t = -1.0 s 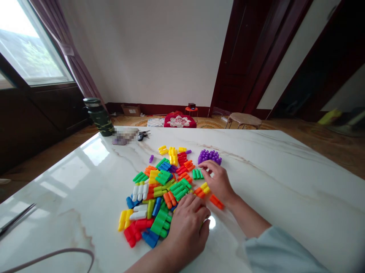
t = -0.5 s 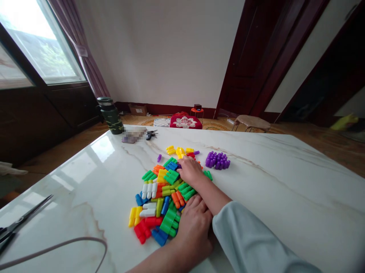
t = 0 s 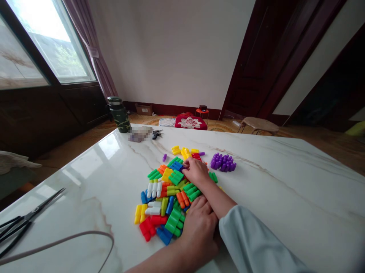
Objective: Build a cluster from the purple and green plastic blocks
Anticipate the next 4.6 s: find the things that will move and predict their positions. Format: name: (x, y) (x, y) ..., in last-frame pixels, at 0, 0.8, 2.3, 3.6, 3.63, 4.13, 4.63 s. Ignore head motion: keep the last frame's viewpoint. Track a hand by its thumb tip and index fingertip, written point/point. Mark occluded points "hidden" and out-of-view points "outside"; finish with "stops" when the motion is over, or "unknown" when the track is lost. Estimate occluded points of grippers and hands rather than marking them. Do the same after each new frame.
purple multi-stud block: (185, 167) (184, 167) (208, 159) hidden hidden hidden hidden
left hand: (221, 232)/(225, 220) (219, 231)/(222, 226) (222, 223)/(222, 227) (223, 221)/(224, 225) (224, 222)/(224, 224) (224, 196)/(227, 187) (203, 156)/(206, 155)
right hand: (185, 169)/(184, 165) (188, 169)/(182, 159) (212, 160)/(209, 157) (221, 178)/(218, 179) (221, 177)/(219, 181) (220, 178)/(221, 185) (220, 177)/(221, 185)

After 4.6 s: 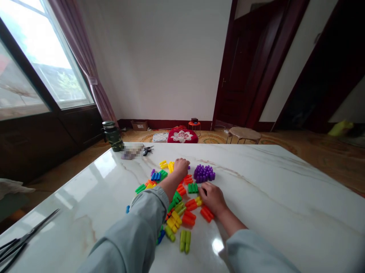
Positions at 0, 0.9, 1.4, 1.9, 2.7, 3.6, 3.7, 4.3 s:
small purple single-stud block: (153, 172) (155, 171) (179, 187) (184, 193) (171, 185) (183, 181) (178, 182) (178, 182)
small purple single-stud block: (188, 167) hidden hidden (201, 185) (194, 185) (194, 183) (188, 186) (186, 187)
left hand: (188, 168)/(190, 167) (156, 172)/(156, 171) (185, 197)/(187, 190) (195, 194)/(192, 188) (179, 187)/(180, 180) (184, 187)/(184, 175) (182, 186)/(185, 179) (184, 188)/(188, 179)
right hand: (201, 187)/(202, 194) (201, 187)/(202, 193) (191, 181)/(194, 190) (197, 185)/(200, 185) (193, 184)/(197, 177) (195, 179)/(197, 183) (190, 180)/(188, 191) (195, 180)/(185, 194)

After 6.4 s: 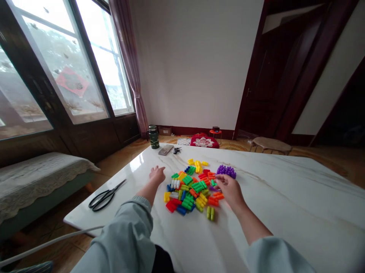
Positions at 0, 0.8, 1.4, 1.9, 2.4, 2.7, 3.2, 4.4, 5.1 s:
left hand: (165, 175)/(167, 168) (190, 186)/(191, 172) (195, 206)/(198, 191) (228, 210)/(228, 207) (234, 223)/(230, 216) (234, 223)/(229, 215) (234, 223)/(229, 215) (233, 221)/(227, 213) (233, 220)/(228, 212)
right hand: (216, 179)/(214, 176) (232, 187)/(229, 184) (228, 203)/(231, 192) (224, 195)/(219, 189) (226, 185)/(221, 180) (224, 184)/(219, 177) (226, 182)/(221, 177) (231, 181)/(231, 178) (231, 182)/(232, 179)

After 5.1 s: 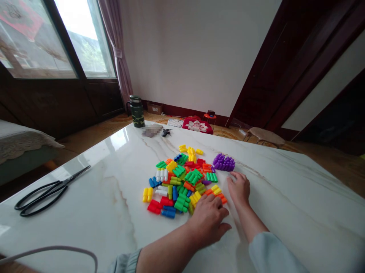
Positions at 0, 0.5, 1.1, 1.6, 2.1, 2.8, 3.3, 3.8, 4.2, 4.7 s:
green four-stud block: (194, 177) (194, 177) (191, 175) (215, 172) (211, 181) (222, 170) stops
left hand: (232, 230)/(225, 218) (218, 206)/(215, 206) (230, 218)/(219, 222) (215, 192)/(213, 187) (208, 186)/(209, 181) (214, 193)/(217, 192) stops
right hand: (230, 177)/(230, 173) (232, 178)/(231, 173) (189, 179)/(186, 170) (219, 173)/(217, 168) (213, 182)/(213, 177) (225, 173)/(226, 171) (226, 172)/(227, 178) (224, 175)/(220, 177) stops

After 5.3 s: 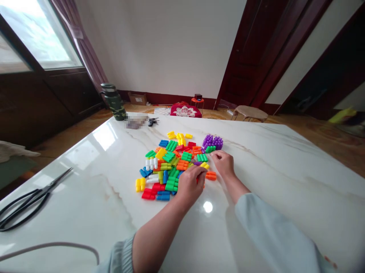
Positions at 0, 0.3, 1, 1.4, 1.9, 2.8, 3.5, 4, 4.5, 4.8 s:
green three-stud block: (186, 157) (186, 157) (188, 147) (189, 141) (221, 151) stops
long green block: (173, 146) (173, 146) (173, 146) (173, 146) (173, 146) (173, 146) (173, 146) (171, 146) (191, 160) (200, 157)
long green block: (170, 146) (170, 146) (170, 146) (170, 146) (170, 146) (170, 146) (170, 146) (168, 147) (191, 166) (190, 166)
left hand: (203, 173)/(209, 173) (204, 174)/(209, 174) (204, 174)/(204, 170) (204, 178)/(209, 179) (206, 175)/(210, 176) (206, 176)/(209, 177) (203, 179)/(204, 177) (202, 180)/(202, 179) (192, 163)/(186, 157) (193, 164)/(192, 160)
right hand: (213, 154)/(210, 156) (210, 149)/(207, 151) (166, 160)/(169, 154) (195, 140)/(197, 137) (224, 152)/(224, 150) (226, 151)/(229, 148) (176, 149)/(168, 143) (170, 151)/(167, 141) (200, 151)/(199, 154) (195, 158)/(197, 163)

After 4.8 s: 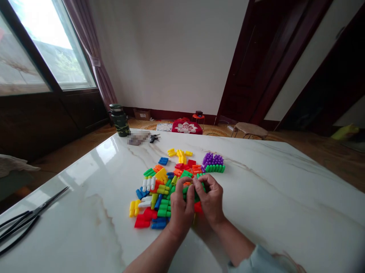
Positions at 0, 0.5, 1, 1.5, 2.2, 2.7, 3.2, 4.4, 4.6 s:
long green block: (199, 179) (197, 181) (202, 177) (230, 164) (216, 172) (215, 171) stops
long green block: (189, 188) (190, 191) (178, 178) (177, 170) stops
green three-stud block: (200, 179) (200, 179) (200, 179) (200, 179) (200, 179) (200, 179) (200, 179) (191, 175) (194, 171)
left hand: (192, 186)/(191, 182) (190, 186)/(190, 184) (183, 181)/(176, 169) (198, 190)/(200, 179) (204, 194)/(209, 194) (203, 193)/(207, 194) (203, 194)/(207, 195) (195, 187)/(197, 189) (190, 184)/(188, 172)
right hand: (194, 180)/(196, 185) (208, 171)/(210, 179) (202, 174)/(202, 171) (231, 166)/(233, 166) (216, 174)/(216, 172) (215, 170)/(218, 172) (212, 175)/(208, 175) (189, 177)/(185, 168) (195, 176)/(192, 168)

